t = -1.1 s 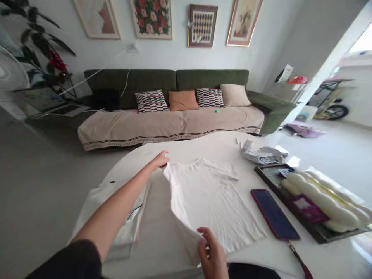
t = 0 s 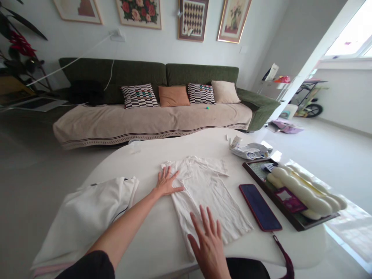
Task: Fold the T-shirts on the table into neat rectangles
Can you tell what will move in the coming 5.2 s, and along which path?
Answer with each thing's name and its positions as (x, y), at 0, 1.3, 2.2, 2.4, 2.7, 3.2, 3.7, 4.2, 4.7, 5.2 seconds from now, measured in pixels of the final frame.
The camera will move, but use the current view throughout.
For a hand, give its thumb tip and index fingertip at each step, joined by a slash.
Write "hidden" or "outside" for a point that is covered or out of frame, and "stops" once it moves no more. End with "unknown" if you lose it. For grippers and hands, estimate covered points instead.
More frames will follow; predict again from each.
white T-shirt with colorful print: (206, 201) (201, 206) (192, 210) (190, 209) (189, 208) (188, 210) (186, 209) (185, 212) (182, 211) (180, 213)
left hand: (183, 190)/(178, 171) (191, 191)/(189, 177) (190, 166)/(192, 165) (179, 170)/(176, 165) (174, 170)/(173, 161) (194, 163)/(194, 163) (197, 167)/(199, 161) (194, 191)/(194, 178) (178, 270)/(180, 263) outside
right hand: (193, 235)/(193, 219) (189, 246)/(186, 226) (227, 239)/(219, 230) (221, 258)/(204, 228) (215, 251)/(202, 231) (217, 254)/(204, 231) (210, 223)/(204, 206) (197, 225)/(196, 207) (202, 234)/(194, 221) (195, 237)/(193, 218)

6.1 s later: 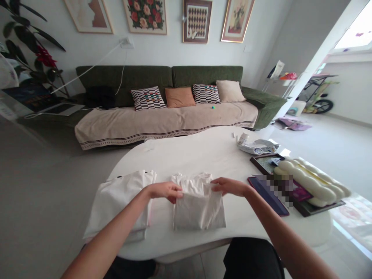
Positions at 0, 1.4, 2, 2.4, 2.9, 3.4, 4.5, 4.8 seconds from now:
white T-shirt with colorful print: (198, 203) (192, 195) (192, 213) (193, 214) (196, 205) (198, 199) (201, 190) (205, 178)
left hand: (185, 199)/(182, 202) (193, 188)/(190, 176) (189, 201)/(187, 187) (175, 193)/(175, 189) (187, 236)/(197, 225) (175, 208)/(178, 197) (173, 210)/(174, 200) (174, 207)/(174, 197)
right hand: (214, 190)/(210, 190) (195, 184)/(197, 173) (195, 197)/(198, 184) (205, 184)/(207, 181) (230, 200)/(217, 184) (194, 232)/(183, 220) (195, 203)/(197, 188) (198, 189)/(202, 178)

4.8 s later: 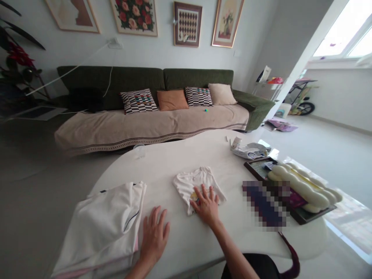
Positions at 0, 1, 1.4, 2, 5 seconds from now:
white T-shirt with colorful print: (199, 189) (219, 161) stops
white number 7 jersey with navy trim: (105, 223) (105, 223) (105, 223) (98, 231) (192, 163)
right hand: (192, 201)/(196, 188) (204, 168)/(209, 161) (190, 168)/(193, 162) (117, 240)/(112, 230) (263, 161)/(261, 151)

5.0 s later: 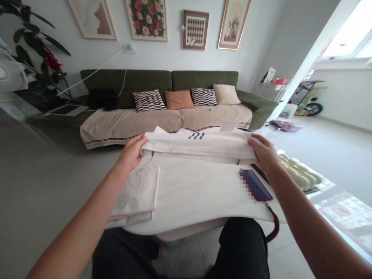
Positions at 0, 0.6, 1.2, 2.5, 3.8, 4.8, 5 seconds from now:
white number 7 jersey with navy trim: (198, 144) (199, 181) (198, 190) (206, 185) (206, 190) (201, 189) (198, 191)
left hand: (149, 138)/(150, 136) (170, 210)/(167, 203) (188, 181)/(186, 172) (167, 161)/(165, 161) (187, 160)/(188, 155) (189, 173)/(190, 165) (188, 174)/(189, 167)
right hand: (248, 140)/(248, 134) (239, 199)/(240, 193) (211, 181)/(211, 174) (171, 219)/(173, 210) (196, 214)/(192, 212) (215, 157)/(214, 158) (194, 165)/(193, 160)

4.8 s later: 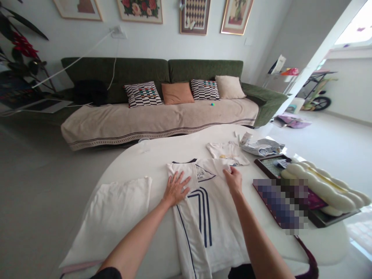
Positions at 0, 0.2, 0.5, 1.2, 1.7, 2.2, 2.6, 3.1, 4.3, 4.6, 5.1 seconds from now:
white number 7 jersey with navy trim: (206, 213) (202, 217) (198, 217) (201, 218) (196, 216) (196, 211) (196, 210) (195, 213) (195, 212) (195, 213) (197, 219)
left hand: (189, 189)/(191, 177) (188, 190)/(189, 179) (185, 191)/(186, 181) (185, 169)/(185, 170) (200, 182)/(198, 171) (206, 173)/(199, 163) (206, 172)/(200, 162) (206, 175)/(202, 165) outside/(198, 240) outside/(200, 246) outside/(196, 256)
right hand: (224, 169)/(222, 169) (196, 180)/(195, 173) (215, 220)/(216, 209) (226, 254)/(225, 260) (213, 235)/(206, 220) (209, 234)/(205, 214) (209, 235)/(205, 214) (208, 236)/(205, 214) (207, 238)/(205, 217) (207, 237)/(205, 217) outside/(210, 250)

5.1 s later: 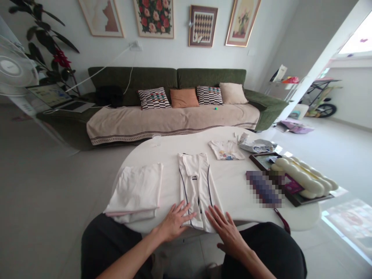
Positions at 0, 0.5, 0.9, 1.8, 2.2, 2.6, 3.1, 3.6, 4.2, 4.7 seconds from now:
white number 7 jersey with navy trim: (198, 191) (196, 210) (196, 197) (194, 194) (196, 200) (195, 175) (197, 191) (198, 177) (204, 188) (202, 209)
left hand: (186, 228)/(196, 213) (184, 244)/(186, 243) (182, 182)/(184, 179) (191, 184)/(190, 175) (182, 184)/(181, 179) (181, 169)/(181, 162) (184, 219)/(191, 218) (208, 225)/(215, 217) (186, 186)/(186, 183) (189, 212)/(188, 207)
right hand: (219, 236)/(207, 211) (224, 236)/(211, 232) (208, 182)/(207, 181) (197, 188)/(199, 177) (208, 186)/(208, 178) (213, 167)/(214, 165) (222, 199)/(222, 200) (212, 163)/(208, 156) (216, 207)/(213, 201) (221, 221)/(222, 221)

